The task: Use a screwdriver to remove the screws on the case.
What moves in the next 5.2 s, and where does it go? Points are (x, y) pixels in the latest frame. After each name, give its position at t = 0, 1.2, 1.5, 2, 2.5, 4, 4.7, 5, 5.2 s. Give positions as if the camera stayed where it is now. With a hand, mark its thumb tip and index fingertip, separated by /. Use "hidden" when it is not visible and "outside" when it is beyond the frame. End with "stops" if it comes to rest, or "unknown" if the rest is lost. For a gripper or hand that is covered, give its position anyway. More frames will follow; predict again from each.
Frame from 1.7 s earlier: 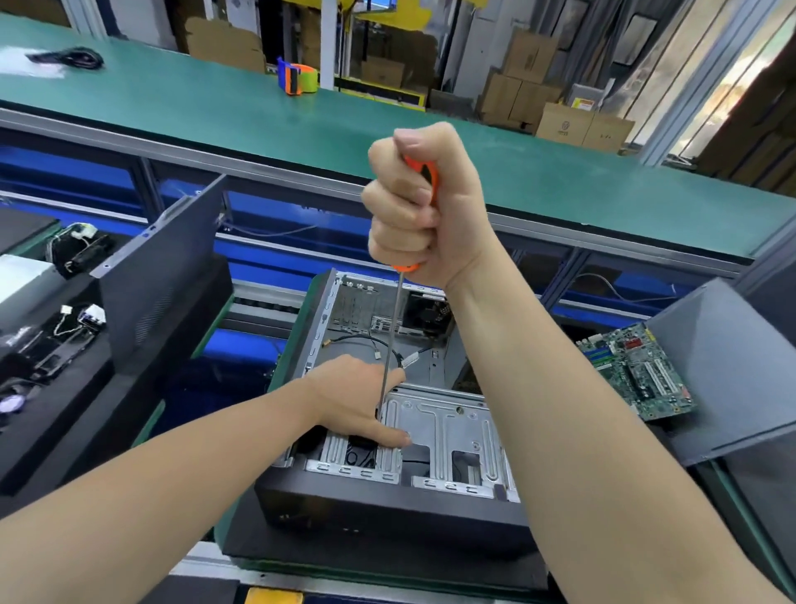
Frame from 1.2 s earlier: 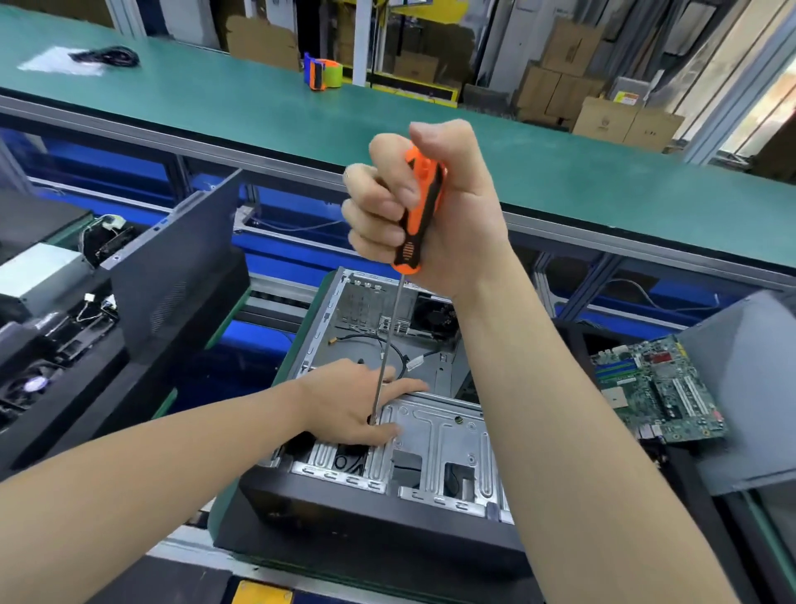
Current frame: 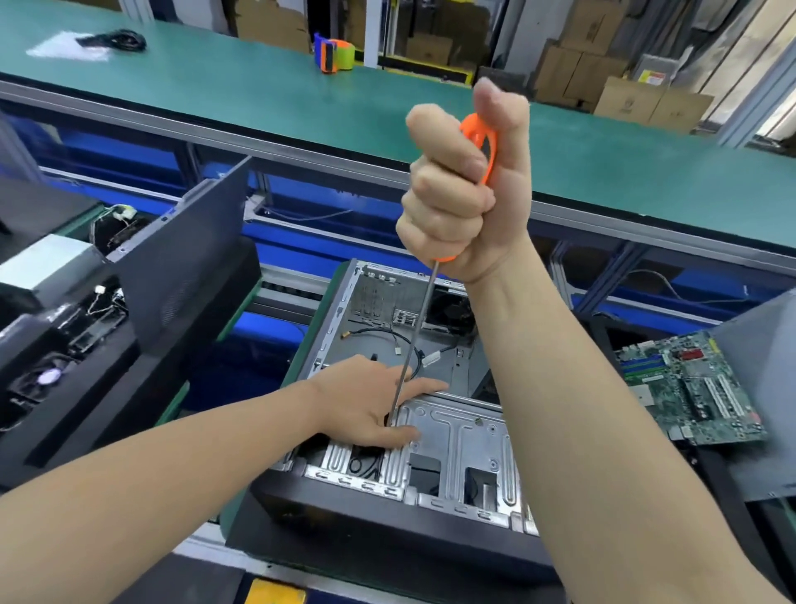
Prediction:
orange and black long screwdriver: (445, 253) (435, 246) (448, 237) (436, 244) (435, 245) (421, 244) (436, 260) (423, 244) (438, 257)
right hand: (422, 123)/(434, 189) (398, 135)/(436, 178) (457, 106)/(443, 159) (439, 110)/(442, 169) (418, 104)/(414, 160) (385, 146)/(428, 180) (386, 181)/(420, 203) (395, 132)/(399, 152) (428, 144)/(425, 189)

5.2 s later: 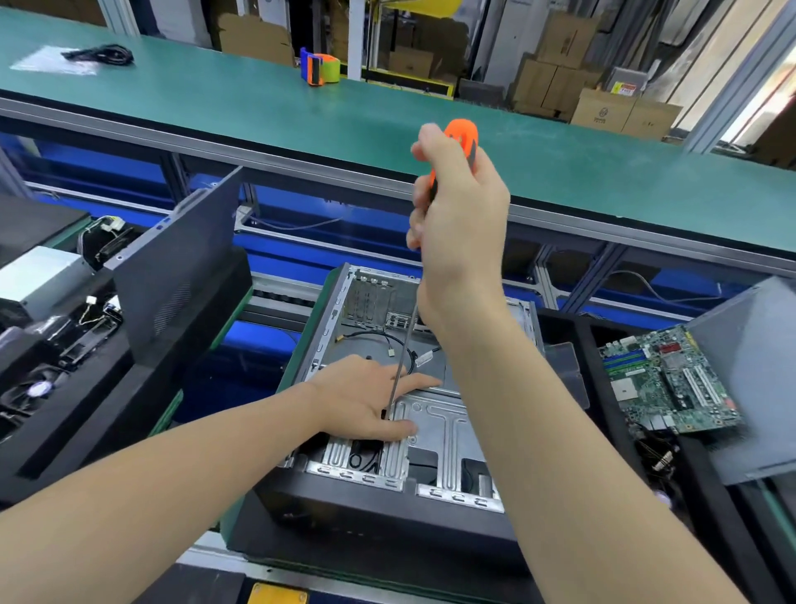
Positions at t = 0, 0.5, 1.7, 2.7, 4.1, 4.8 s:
orange and black long screwdriver: (430, 254) (410, 255) (426, 253) (425, 233) (420, 229) (433, 227)
left hand: (418, 426)/(434, 377) (418, 423)/(438, 369) (378, 424)/(386, 411) (443, 418)/(382, 390) (439, 417)/(378, 387) (385, 433)/(387, 402)
right hand: (419, 150)/(417, 192) (368, 173)/(426, 191) (388, 156)/(439, 195) (450, 135)/(416, 166) (461, 113)/(390, 155) (468, 106)/(400, 154)

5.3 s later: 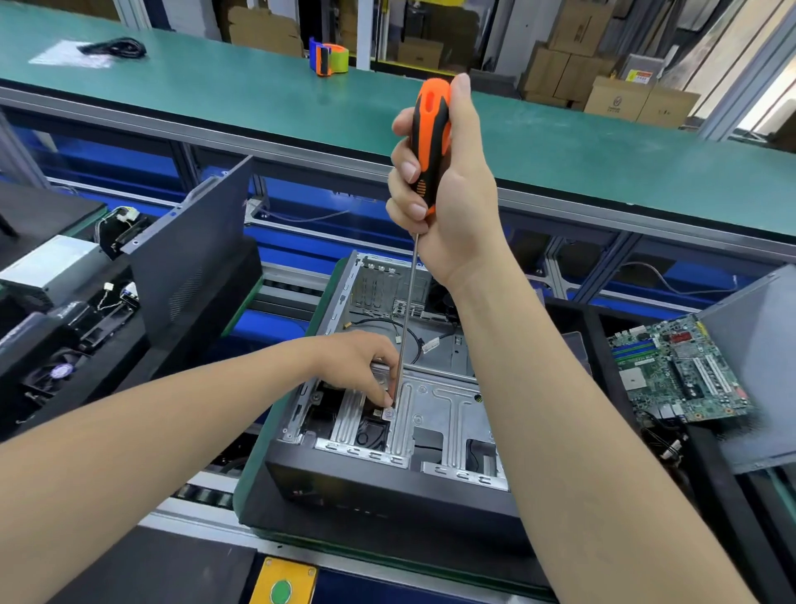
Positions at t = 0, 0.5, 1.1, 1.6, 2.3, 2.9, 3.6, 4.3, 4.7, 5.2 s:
orange and black long screwdriver: (422, 214) (419, 220) (422, 221) (400, 223) (423, 220) (427, 216) (429, 212) (431, 210) (412, 214) (436, 225)
left hand: (395, 402)/(398, 392) (388, 408)/(389, 399) (389, 411)/(382, 403) (429, 370)/(390, 372) (442, 371)/(377, 374) (444, 373)/(382, 377) (441, 373)/(376, 372) (440, 372)/(376, 373) (440, 371)/(376, 376) (435, 369)/(382, 377)
right hand: (452, 91)/(388, 141) (447, 100)/(386, 150) (452, 102)/(390, 151) (420, 103)/(355, 156) (448, 82)/(394, 138) (441, 89)/(420, 140) (411, 79)/(413, 140) (434, 90)/(423, 148) (390, 93)/(399, 162) (427, 98)/(431, 164)

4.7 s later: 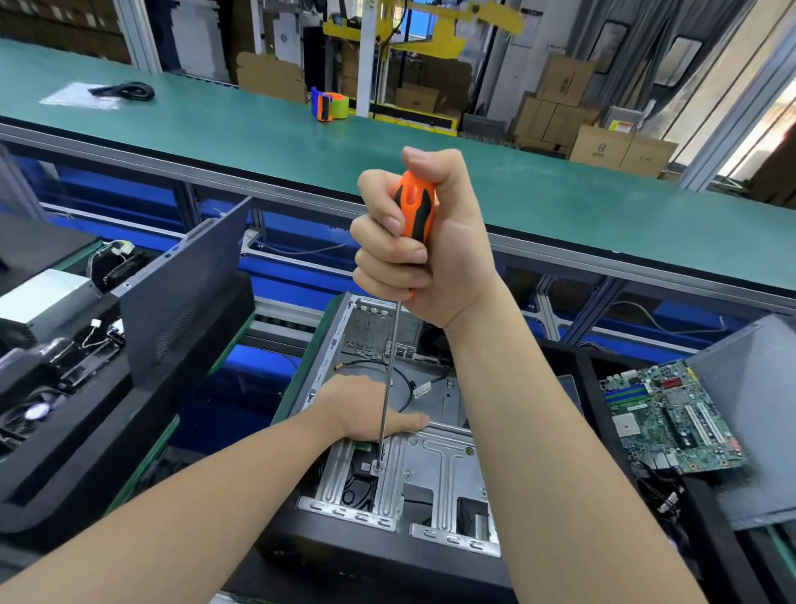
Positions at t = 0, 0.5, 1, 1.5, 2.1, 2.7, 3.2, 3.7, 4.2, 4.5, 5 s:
orange and black long screwdriver: (403, 281) (426, 294) (433, 297) (436, 295) (502, 246) (580, 390) (647, 455) (635, 501) (656, 484) (656, 425) (586, 342)
left hand: (431, 422)/(365, 424) (426, 420)/(371, 426) (386, 469)/(384, 461) (388, 466)/(379, 460) (399, 384)/(393, 395) (554, 420)/(564, 422) (637, 497)/(642, 493) (617, 597)/(607, 586) (621, 477)/(647, 440) (565, 408)/(611, 374) (401, 370)/(430, 344)
right hand: (384, 169)/(391, 234) (419, 176)/(422, 238) (428, 172)/(429, 231) (428, 164)/(429, 228) (533, 157)/(522, 220) (609, 392)/(606, 400) (649, 478)/(657, 451) (631, 529)/(635, 494) (655, 506)/(656, 484) (663, 446)/(666, 434) (609, 312)/(618, 317)

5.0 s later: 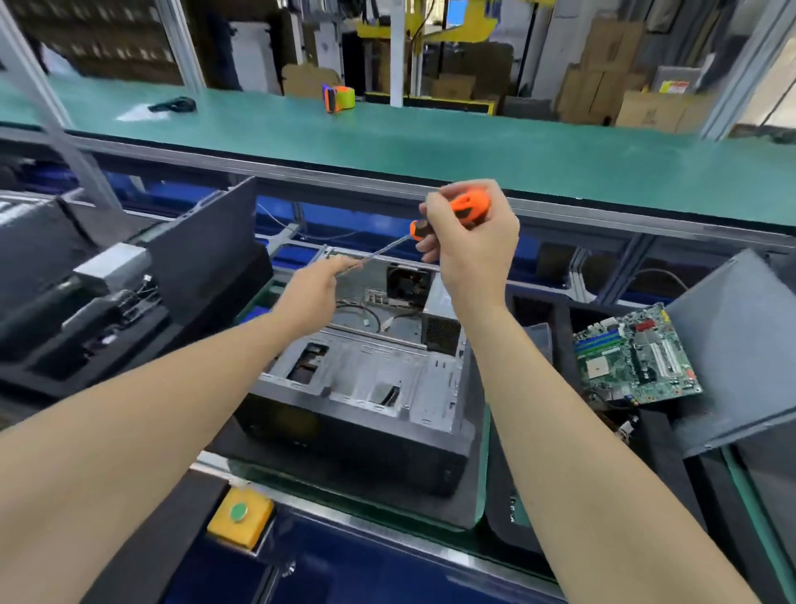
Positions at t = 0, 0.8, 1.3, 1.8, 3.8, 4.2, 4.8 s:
orange and black long screwdriver: (422, 228) (215, 190) (227, 190) (225, 192) hidden (185, 182) (214, 184)
left hand: (327, 279)/(356, 263) (260, 330)/(272, 329) (235, 318)/(261, 336) (237, 320)/(264, 338) unknown
right hand: (434, 203)/(444, 207) (193, 122)/(215, 139) (203, 123)/(231, 141) (202, 126)/(228, 144) unknown

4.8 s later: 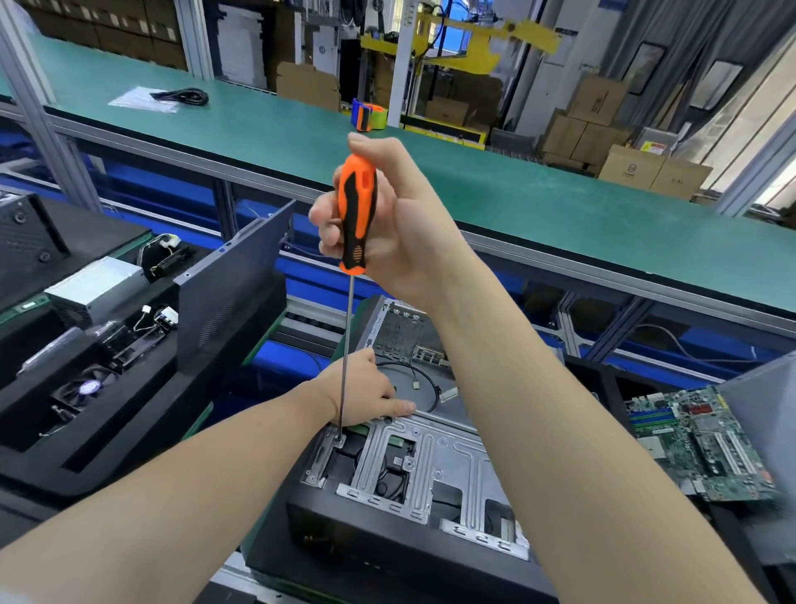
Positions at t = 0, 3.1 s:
orange and black long screwdriver: (353, 262) (381, 261)
left hand: (410, 394)/(381, 399) (416, 404)/(367, 408)
right hand: (345, 154)/(337, 196) (382, 151)/(386, 198)

